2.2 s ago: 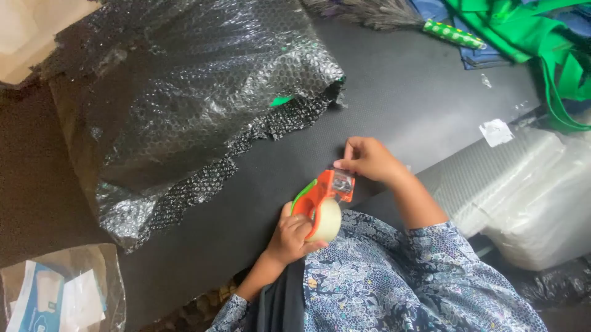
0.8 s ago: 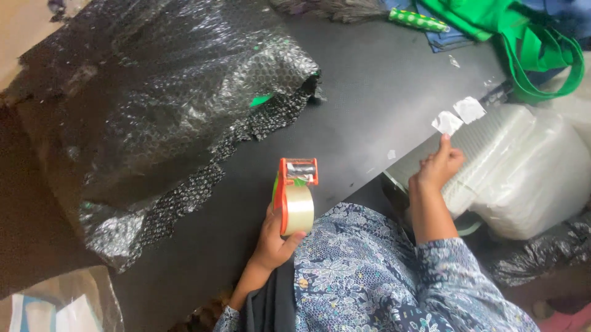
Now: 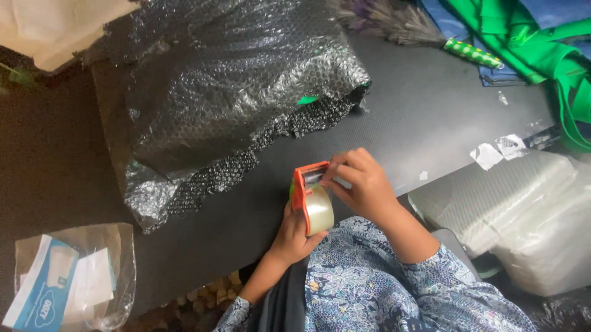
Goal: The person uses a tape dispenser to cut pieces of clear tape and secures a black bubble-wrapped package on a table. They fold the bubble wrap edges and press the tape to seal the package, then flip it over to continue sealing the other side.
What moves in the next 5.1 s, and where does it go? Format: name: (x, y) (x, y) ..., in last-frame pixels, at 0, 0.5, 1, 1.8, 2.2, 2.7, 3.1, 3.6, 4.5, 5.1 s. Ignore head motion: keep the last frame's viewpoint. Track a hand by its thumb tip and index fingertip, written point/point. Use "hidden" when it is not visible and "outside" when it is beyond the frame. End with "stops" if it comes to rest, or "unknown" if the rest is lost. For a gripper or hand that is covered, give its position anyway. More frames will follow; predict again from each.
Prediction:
orange and green tape dispenser: (311, 198) (312, 197) (326, 225) (334, 217) (329, 218) (335, 221) (331, 233) (332, 236) (274, 195) (252, 190)
piece of clear tape: hidden hidden hidden (363, 168) (354, 171) (370, 209) (372, 192) (357, 192) (384, 160) (458, 169)
left hand: (328, 235)/(312, 195) (327, 234)/(325, 203) (337, 274)/(332, 249) (337, 265)/(328, 236) (331, 256)/(325, 238) (335, 261)/(332, 242) (326, 282)/(324, 252) (329, 281)/(319, 257) (288, 236)/(271, 219) (269, 223)/(257, 213)
right hand: (323, 180)/(326, 179) (331, 197)/(329, 199) (347, 241)/(360, 238) (361, 164)/(369, 159) (353, 161)/(366, 159) (375, 215)/(401, 218) (373, 180)/(395, 173) (351, 182)/(369, 180) (392, 158)/(407, 165) (464, 165)/(467, 181)

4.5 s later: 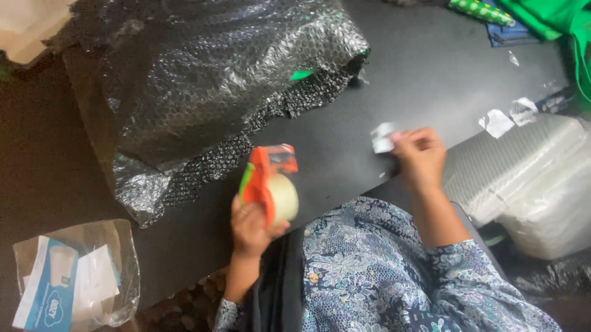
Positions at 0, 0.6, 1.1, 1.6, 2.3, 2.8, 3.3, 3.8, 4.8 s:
orange and green tape dispenser: (270, 184) (247, 179) (261, 178) (272, 180) (272, 188) (276, 192) (283, 195) (281, 193) (304, 196)
piece of clear tape: (383, 138) (462, 142) stops
piece of clear tape: hidden hidden hidden hidden hidden hidden hidden (316, 225) (319, 153)
left hand: (287, 225)/(267, 209) (267, 213)/(253, 202) (277, 214)/(257, 204) (280, 215)/(268, 204) (288, 221)/(277, 212) (296, 225)/(285, 215) (305, 228)/(289, 218) (303, 231)/(283, 215) (307, 234)/(293, 225)
right hand: (391, 135)/(407, 142) (467, 138)/(471, 154) (472, 141)/(461, 158) (392, 143)/(422, 141) (274, 167)/(285, 140) (287, 171)/(291, 175) (304, 204)/(314, 198) (326, 221)/(343, 224) (309, 152)/(322, 145)

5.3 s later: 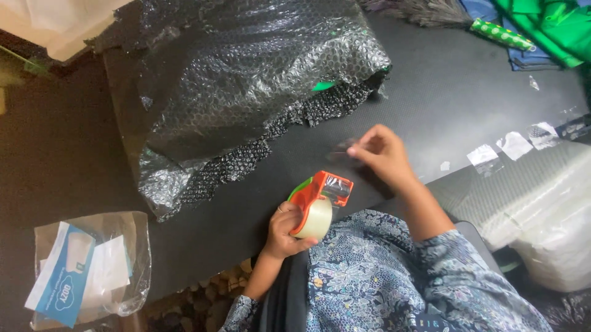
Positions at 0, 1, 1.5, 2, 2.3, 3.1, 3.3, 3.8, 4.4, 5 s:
orange and green tape dispenser: (317, 205) (319, 205) (317, 205) (317, 201) (319, 202) (324, 205) (321, 199) (327, 231) (331, 251) (332, 255)
piece of clear tape: (344, 150) (452, 171) (443, 176) (451, 172) stops
piece of clear tape: hidden hidden hidden hidden hidden hidden hidden (372, 238) (362, 214) (370, 219)
left hand: (319, 242)/(306, 229) (321, 243)/(312, 224) (319, 243)/(313, 223) (311, 242)/(310, 231) (325, 241)/(317, 234) (330, 246)/(323, 231) (322, 239)/(316, 226) (336, 271)/(306, 261) (327, 293)/(306, 279) (334, 297)/(307, 282)
right hand: (347, 153)/(360, 142) (454, 175)/(456, 141) (445, 171)/(473, 144) (377, 189)/(386, 176) (344, 182)/(351, 166) (352, 188)/(354, 191) (360, 204)/(368, 207) (396, 240)/(396, 240) (355, 207)/(368, 205) (367, 209)/(387, 215)

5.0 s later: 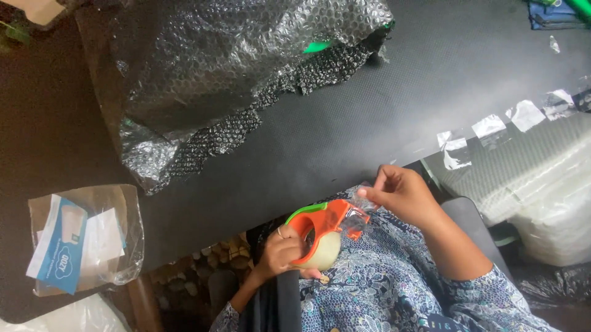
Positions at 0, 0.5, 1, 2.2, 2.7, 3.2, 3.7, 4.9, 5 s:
orange and green tape dispenser: (322, 233) (218, 198) (88, 226) (100, 228) stops
black bubble-wrapped package: (229, 44) (229, 44) (229, 44) (216, 7) (211, 8) (223, 10) (222, 11) (229, 40) (234, 41)
piece of clear tape: (362, 198) (419, 172) (410, 157) hidden hidden (412, 154) stops
left hand: (322, 275)/(296, 260) (247, 230)/(225, 224) (129, 224)/(111, 238) (237, 102)/(244, 89) (244, 115)/(248, 108) (264, 119)/(243, 90) (238, 100)/(240, 98) (297, 161)/(294, 144) (282, 145)/(278, 127)
right hand: (360, 188)/(380, 194) (432, 168)/(434, 168) (424, 152)/(425, 145) (305, 27)/(304, 28) (264, 83)/(266, 85) (270, 95)/(263, 74) (271, 80)/(262, 75) (273, 104)/(270, 87) (276, 108)/(274, 90)

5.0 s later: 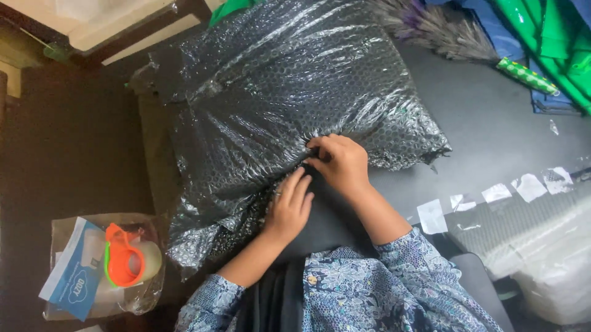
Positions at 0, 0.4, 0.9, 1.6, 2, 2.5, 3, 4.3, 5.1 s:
black bubble-wrapped package: (284, 104) (292, 103) (274, 104) (283, 104) (286, 106) (292, 105) (294, 102) (310, 102) (313, 107)
piece of clear tape: hidden hidden (590, 172) outside (348, 204) (298, 165) (290, 170) hidden hidden
left hand: (313, 192)/(311, 177) (290, 181)/(297, 175) (298, 181)/(298, 168) (296, 183)/(299, 170) (287, 184)/(295, 181) (288, 185)/(295, 184) (275, 200)/(279, 198) (232, 257)/(236, 262) (252, 268)/(257, 266)
right hand: (311, 160)/(312, 146) (342, 154)/(345, 142) outside outside (344, 204)/(351, 202) (303, 161)/(305, 158) (303, 175)/(297, 163) (273, 238)/(259, 220) (270, 244)/(252, 238)

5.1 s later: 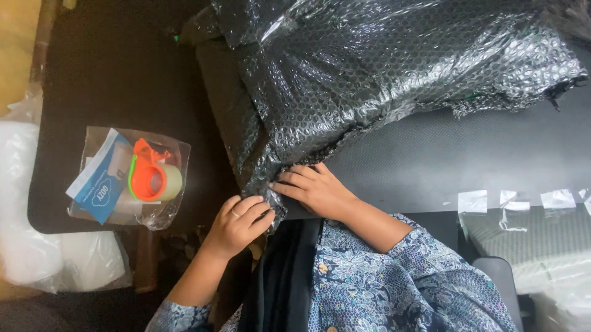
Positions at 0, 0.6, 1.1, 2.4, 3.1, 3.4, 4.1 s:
black bubble-wrapped package: (374, 57) (373, 55) (368, 58) (370, 61) (333, 66) (344, 62) (361, 51)
piece of clear tape: hidden hidden hidden hidden outside (526, 186) (272, 153)
left hand: (271, 212)/(275, 212) (292, 174)/(287, 159) (294, 174)/(283, 144) (331, 185)/(305, 159) (345, 186)/(306, 155) (352, 192)/(331, 158) (341, 178)/(321, 160)
right hand: (292, 195)/(275, 184) (285, 187)/(290, 172) (310, 171)/(315, 161) (373, 177)/(368, 166) outside outside (278, 165)/(285, 162)

